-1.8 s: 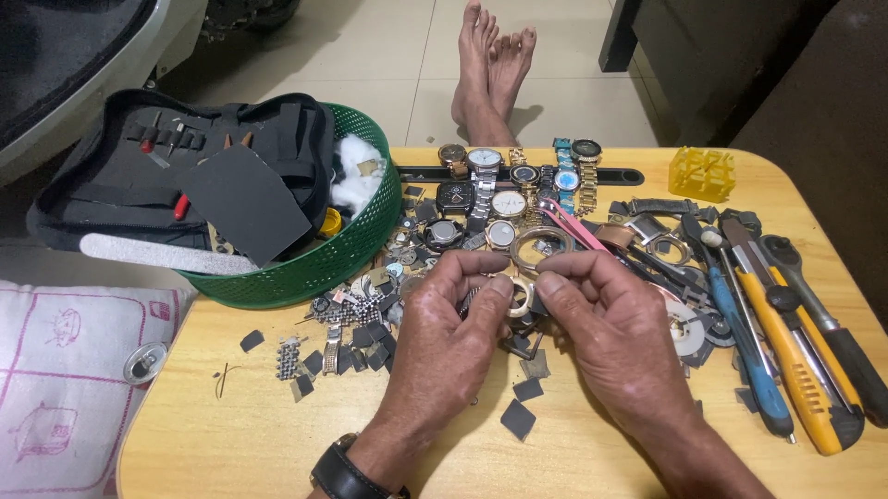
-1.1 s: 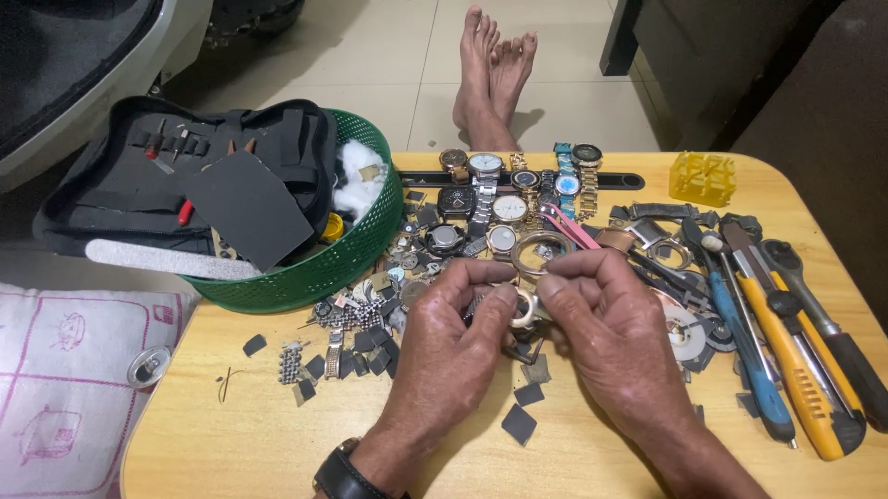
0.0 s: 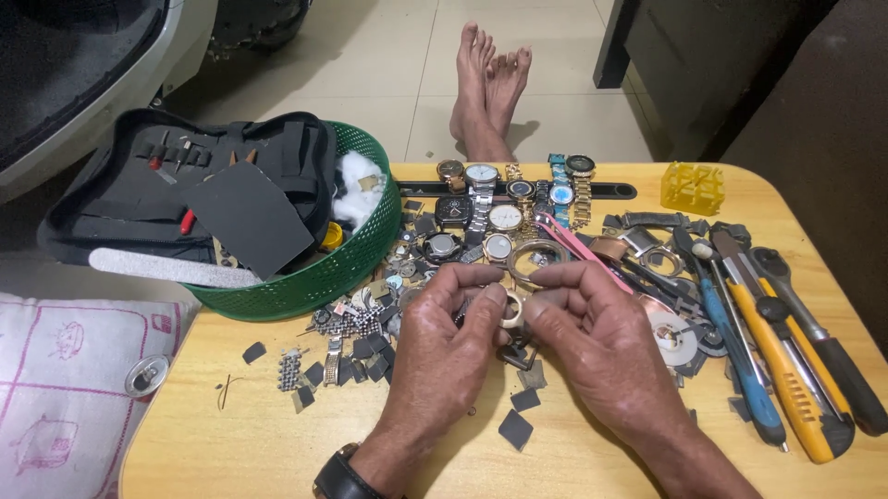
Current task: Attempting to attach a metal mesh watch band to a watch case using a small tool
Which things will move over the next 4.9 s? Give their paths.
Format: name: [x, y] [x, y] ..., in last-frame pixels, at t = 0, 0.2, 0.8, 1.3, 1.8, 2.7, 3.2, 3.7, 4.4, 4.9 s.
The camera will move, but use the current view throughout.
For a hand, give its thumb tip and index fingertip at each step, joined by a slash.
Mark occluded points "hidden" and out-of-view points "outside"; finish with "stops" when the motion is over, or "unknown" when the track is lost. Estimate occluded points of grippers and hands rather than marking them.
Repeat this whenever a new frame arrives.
left hand: [502, 301]/[503, 277] [506, 304]/[507, 284] [504, 305]/[507, 288] [503, 301]/[508, 288] [506, 305]/[507, 287] [501, 298]/[521, 306] [518, 307]/[516, 301] [504, 311]/[512, 278] [514, 320]/[514, 280] [524, 327]/[523, 288]
right hand: [532, 317]/[531, 278] [540, 301]/[538, 292] [537, 305]/[535, 285] [537, 310]/[537, 283] [532, 317]/[534, 279] [561, 291]/[566, 251] [544, 297]/[540, 287] [531, 304]/[531, 299] [537, 305]/[535, 296] [544, 304]/[552, 268]

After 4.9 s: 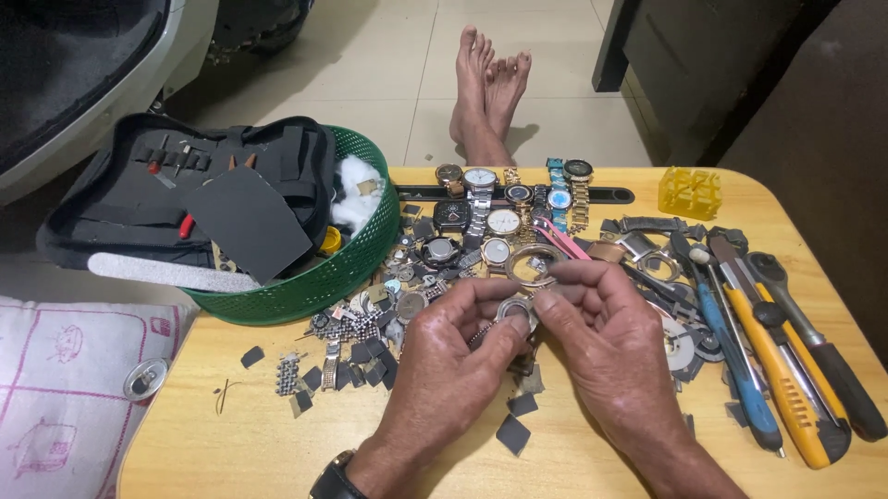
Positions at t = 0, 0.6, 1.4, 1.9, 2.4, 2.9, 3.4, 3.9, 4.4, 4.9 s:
watch case with metal mesh band: [515, 316] [531, 326] [522, 322] [518, 317] [536, 323] [520, 315] stops
left hand: [522, 332]/[521, 293] [526, 333]/[523, 296] [518, 330]/[514, 290] [514, 323]/[511, 288] [518, 335]/[519, 296] [512, 328]/[515, 294] [503, 318]/[505, 287] stops
right hand: [542, 308]/[550, 273] [556, 295]/[560, 278] [550, 305]/[555, 273] [542, 311]/[549, 271] [558, 293]/[567, 275] [546, 300]/[552, 273] [538, 309]/[536, 290] [540, 303]/[538, 293] [538, 309]/[541, 277] [541, 311]/[545, 280]

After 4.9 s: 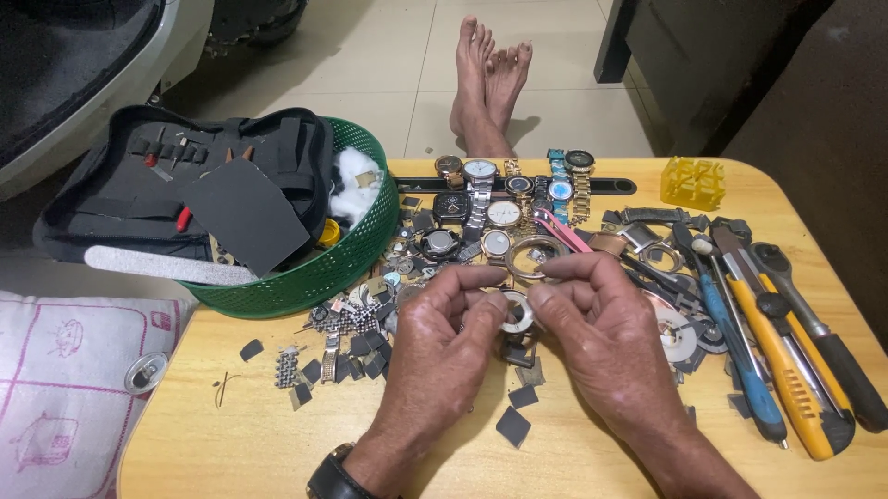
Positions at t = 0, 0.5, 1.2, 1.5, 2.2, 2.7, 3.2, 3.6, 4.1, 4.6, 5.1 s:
watch case with metal mesh band: [515, 312] [532, 307] [521, 303] [523, 305] [516, 288] [522, 287] stops
left hand: [501, 307]/[503, 278] [517, 320]/[518, 287] [507, 315]/[512, 287] [505, 313]/[513, 286] [501, 312]/[501, 261] [502, 312]/[507, 278] [510, 315]/[517, 286] [508, 318]/[512, 280] [506, 317]/[513, 286] [503, 316]/[510, 284] [507, 312]/[521, 293]
right hand: [540, 302]/[544, 271] [559, 282]/[568, 265] [549, 293]/[562, 255] [563, 275]/[567, 265] [537, 302]/[534, 269] [537, 304]/[546, 263] [544, 292]/[552, 269] [550, 288]/[558, 271] [537, 304]/[551, 263] [538, 305]/[553, 260] [545, 293]/[552, 274]

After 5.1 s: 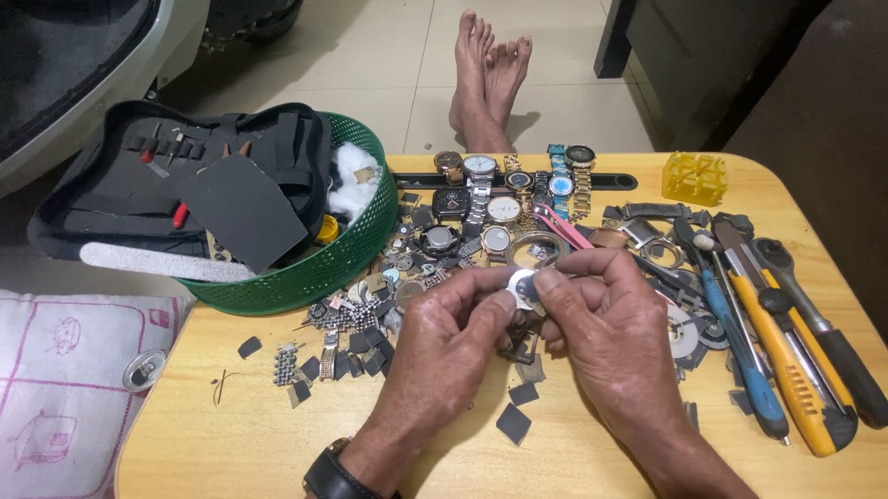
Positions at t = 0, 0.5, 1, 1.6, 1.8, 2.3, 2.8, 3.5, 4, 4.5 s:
watch case with metal mesh band: [524, 288] [522, 284] [528, 302] [522, 315] [524, 319] [521, 314] [537, 323] [513, 290] [528, 283] [537, 287]
small dark sandpaper piece: [531, 287] [554, 273] [528, 284] hidden hidden hidden hidden hidden hidden hidden
left hand: [509, 308]/[523, 288] [509, 304]/[522, 285] [516, 308]/[532, 301] [500, 300]/[511, 266] [503, 306]/[518, 273] [500, 298]/[508, 263] [519, 307]/[527, 277] [505, 300]/[499, 257] [513, 309]/[519, 275] [523, 313]/[532, 281]
right hand: [547, 289]/[554, 269] [570, 273]/[584, 254] [534, 293]/[533, 290] [533, 303]/[539, 274] [530, 304]/[541, 269] [532, 307]/[542, 268] [541, 294]/[552, 278] [533, 290]/[543, 273] [542, 302]/[557, 264] [548, 289]/[564, 264]

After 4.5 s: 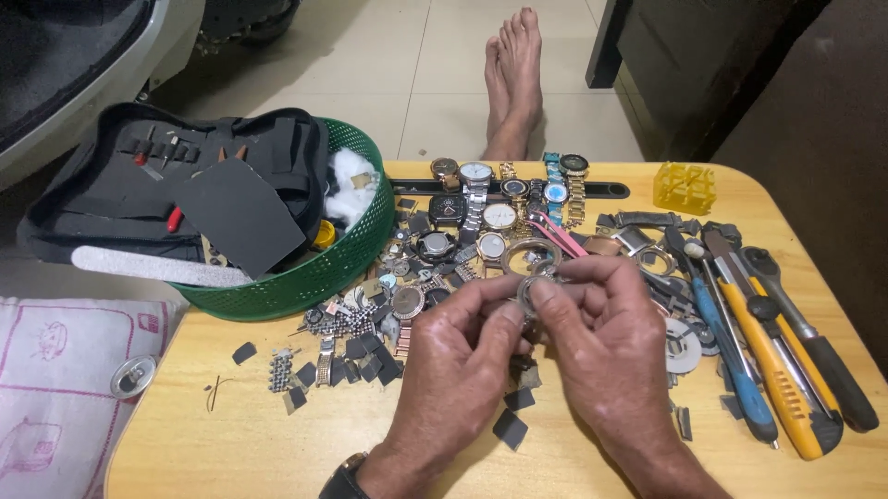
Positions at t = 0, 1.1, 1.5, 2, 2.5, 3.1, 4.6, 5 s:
watch case with metal mesh band: [533, 295] [537, 297] [546, 310] [524, 302] [505, 293] [505, 292] [512, 298] [512, 301]
small dark sandpaper piece: hidden [545, 287] [561, 278] [535, 287] [511, 296] [517, 300] [519, 321] [517, 309]
left hand: [519, 321]/[529, 289] [523, 322]/[532, 293] [550, 339]/[538, 282] [524, 318]/[531, 349] [503, 309]/[520, 329] [502, 312]/[521, 280] [498, 315]/[502, 263] [503, 322]/[508, 274]
right hand: [544, 297]/[560, 273] [540, 308]/[554, 268] [570, 284]/[566, 273] [540, 299]/[539, 285] [522, 314]/[520, 289] [532, 309]/[524, 281] [532, 315]/[534, 273] [532, 312]/[528, 289]

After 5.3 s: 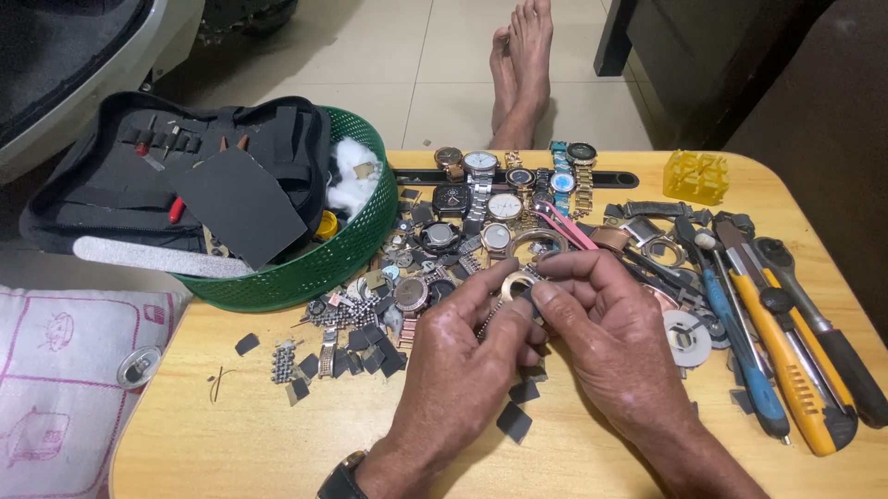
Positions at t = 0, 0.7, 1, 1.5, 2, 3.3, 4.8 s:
watch case with metal mesh band: [519, 290] [515, 287] [524, 292] [533, 296] [539, 307] [540, 307] [523, 278]
left hand: [524, 314]/[512, 262] [502, 306]/[511, 255] [506, 319]/[522, 263] [523, 327]/[542, 276] [534, 334]/[504, 245] [529, 328]/[503, 243] [504, 298]/[478, 238]
right hand: [546, 299]/[539, 272] [534, 307]/[531, 278] [533, 305]/[538, 262] [536, 304]/[542, 260] [548, 294]/[553, 257] [543, 295]/[539, 266] [567, 277]/[556, 269]

